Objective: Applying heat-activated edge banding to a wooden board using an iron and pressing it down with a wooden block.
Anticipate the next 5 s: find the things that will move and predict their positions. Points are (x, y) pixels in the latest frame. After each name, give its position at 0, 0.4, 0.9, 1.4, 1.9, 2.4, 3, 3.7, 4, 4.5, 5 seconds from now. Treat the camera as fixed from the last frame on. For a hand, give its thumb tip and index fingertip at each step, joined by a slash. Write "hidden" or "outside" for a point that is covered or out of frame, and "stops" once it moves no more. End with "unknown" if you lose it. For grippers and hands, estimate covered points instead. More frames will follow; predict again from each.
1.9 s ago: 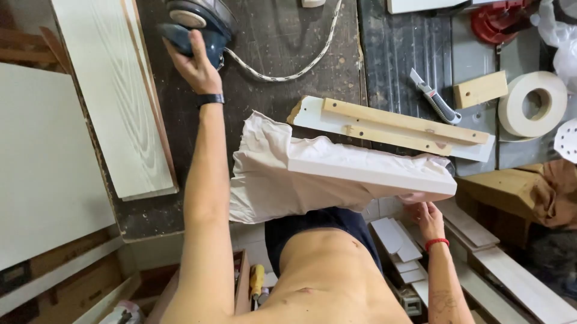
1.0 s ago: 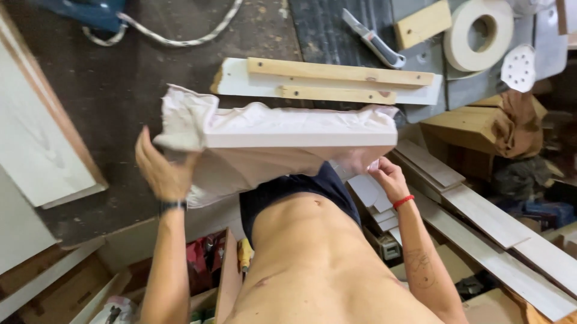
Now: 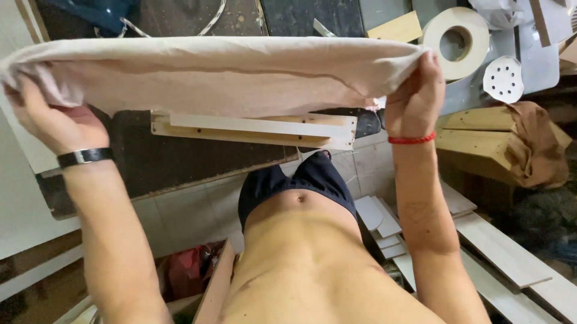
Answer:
pale pink cloth: (225, 74) (255, 96) (248, 107) (238, 97) stops
small wooden block: (395, 28) (395, 28) (384, 41) (388, 26) (223, 127) (201, 126) (240, 125) (331, 101) (303, 105) (223, 107) (172, 119)
left hand: (30, 80)/(13, 63) (145, 147)/(138, 147) (142, 177)/(136, 169) (187, 180)/(177, 175) (223, 126)/(182, 97) (222, 125)/(196, 118) (220, 124)/(194, 116) (210, 137)/(223, 144) (234, 169)/(221, 168) (224, 152)/(198, 138) (229, 131)/(203, 111)
right hand: (426, 52)/(418, 55) (359, 114)/(365, 124) (398, 55)/(390, 22) (384, 40)/(398, 13) (222, 141)/(230, 123) (214, 138)/(196, 117) (247, 143)/(236, 122) (352, 98)/(336, 70) (319, 101)/(305, 79) (227, 122)/(223, 88) (181, 133)/(174, 109)

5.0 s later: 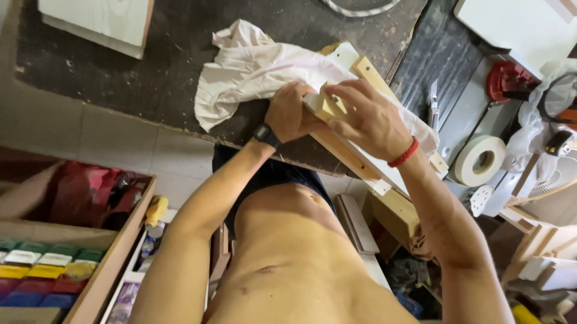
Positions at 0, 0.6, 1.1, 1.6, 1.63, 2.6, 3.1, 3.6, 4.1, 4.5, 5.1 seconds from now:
small wooden block: (334, 108) (355, 106) (345, 106) (389, 114) (383, 107) (435, 175) (421, 181) (458, 190) (393, 152) (422, 180) (434, 180)
left hand: (330, 130)/(314, 91) (332, 128)/(311, 84) (328, 121)/(303, 83) (325, 120)/(300, 77) (325, 119)/(300, 77) (331, 114)/(313, 97) (337, 113)/(316, 100) (339, 117)/(315, 98) (336, 111)/(318, 98) (337, 110)/(317, 100) (315, 111)/(298, 88)
right hand: (325, 125)/(327, 90) (348, 119)/(346, 91) (346, 117)/(338, 91) (391, 119)/(377, 100) (385, 114)/(371, 94) (442, 181)/(425, 160) (426, 189)/(412, 173) (462, 198)/(453, 178) (395, 161)/(386, 140) (427, 189)/(411, 172) (427, 194)/(427, 166)

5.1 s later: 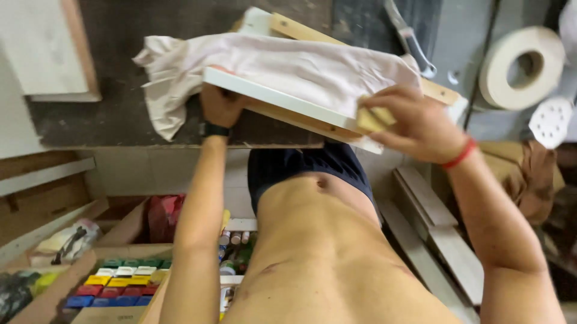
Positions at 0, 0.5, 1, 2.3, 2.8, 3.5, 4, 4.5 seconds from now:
small wooden block: (374, 119) (206, 77) (272, 91) (184, 88) (167, 56) (173, 54) (233, 105) (228, 109)
left hand: (252, 92)/(230, 76) (255, 91)/(239, 75) (263, 96)/(233, 69) (265, 95)/(236, 62) (262, 95)/(234, 62) (257, 93)/(234, 64) (262, 89)/(233, 65) (249, 87)/(229, 67)
right hand: (370, 138)/(362, 105) (200, 84)/(202, 58) (267, 97)/(266, 83) (182, 109)/(180, 80) (163, 56)/(164, 50) (168, 47)/(167, 46) (237, 102)/(220, 90) (236, 111)/(213, 105)

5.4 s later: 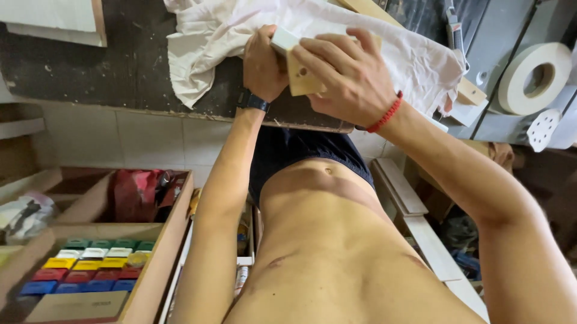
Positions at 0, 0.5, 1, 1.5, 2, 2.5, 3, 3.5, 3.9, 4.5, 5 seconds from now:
small wooden block: (311, 72) (371, 96) (351, 91) (328, 79) (373, 95) (347, 75) (423, 128) (369, 86) (422, 127) (460, 134) (438, 99)
left hand: (302, 54)/(279, 33) (313, 72)/(274, 34) (311, 71)/(274, 34) (300, 60)/(271, 31) (312, 70)/(275, 37) (309, 66)/(279, 40) (311, 61)/(286, 44) (313, 62)/(286, 41) (313, 58)/(287, 45) (320, 70)/(292, 41) (320, 70)/(288, 41)
right hand: (313, 80)/(296, 53) (366, 111)/(359, 77) (361, 91)/(343, 72) (338, 75)/(327, 60) (364, 116)/(364, 79) (343, 92)/(343, 59) (412, 135)/(420, 113) (361, 88)/(358, 74) (417, 129)/(424, 114) (435, 142)/(483, 110) (407, 125)/(443, 73)

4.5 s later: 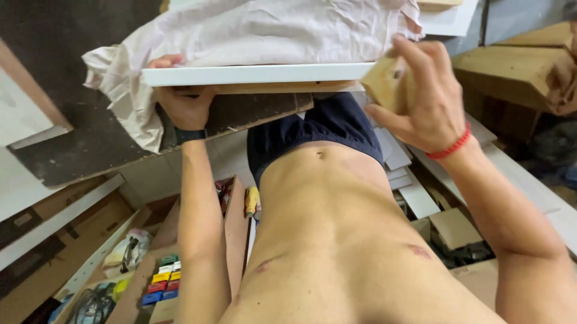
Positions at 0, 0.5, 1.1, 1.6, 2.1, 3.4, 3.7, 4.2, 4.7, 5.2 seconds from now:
small wooden block: (389, 83) (336, 59) (338, 85) (312, 89) (176, 97) (393, 59) (398, 55) (451, 41) (437, 59) (423, 58)
left hand: (218, 78)/(176, 66) (219, 78)/(169, 70) (229, 73)/(152, 56) (227, 76)/(157, 58) (185, 61)/(180, 60) (221, 64)/(191, 75) (220, 65)/(187, 75) (212, 64)/(187, 75) (214, 68)/(185, 79) (216, 67)/(187, 76)
right hand: (369, 102)/(402, 43) (323, 98)/(321, 28) (350, 133)/(322, 76) (310, 117)/(285, 86) (183, 131)/(155, 89) (382, 123)/(383, 37) (385, 117)/(385, 35) (447, 94)/(456, 14) (420, 105)/(432, 39) (412, 101)/(420, 36)

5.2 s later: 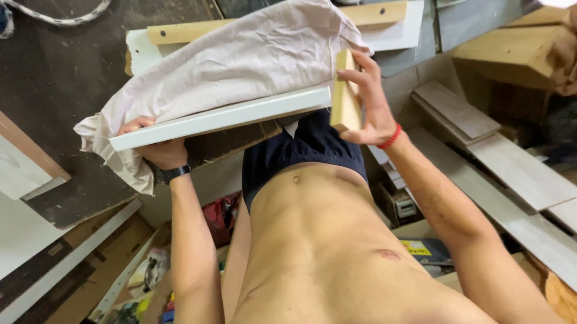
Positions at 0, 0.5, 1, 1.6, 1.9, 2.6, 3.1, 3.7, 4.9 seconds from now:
small wooden block: (345, 92) (244, 112) (285, 97) (218, 122) (113, 146) (332, 89) (206, 131) (121, 155) (329, 83)
left hand: (168, 117)/(144, 128) (178, 125)/(142, 128) (171, 123)/(141, 131) (179, 126)/(140, 127) (171, 119)/(143, 120) (179, 124)/(138, 127) (190, 125)/(141, 119) (166, 123)/(146, 116) (168, 114)/(141, 129)
right hand: (342, 132)/(340, 72) (257, 148)/(222, 103) (296, 125)/(270, 93) (241, 154)/(199, 110) (121, 175)/(113, 137) (344, 139)/(314, 84) (220, 154)/(182, 139) (134, 164)/(106, 163) (335, 122)/(333, 55)

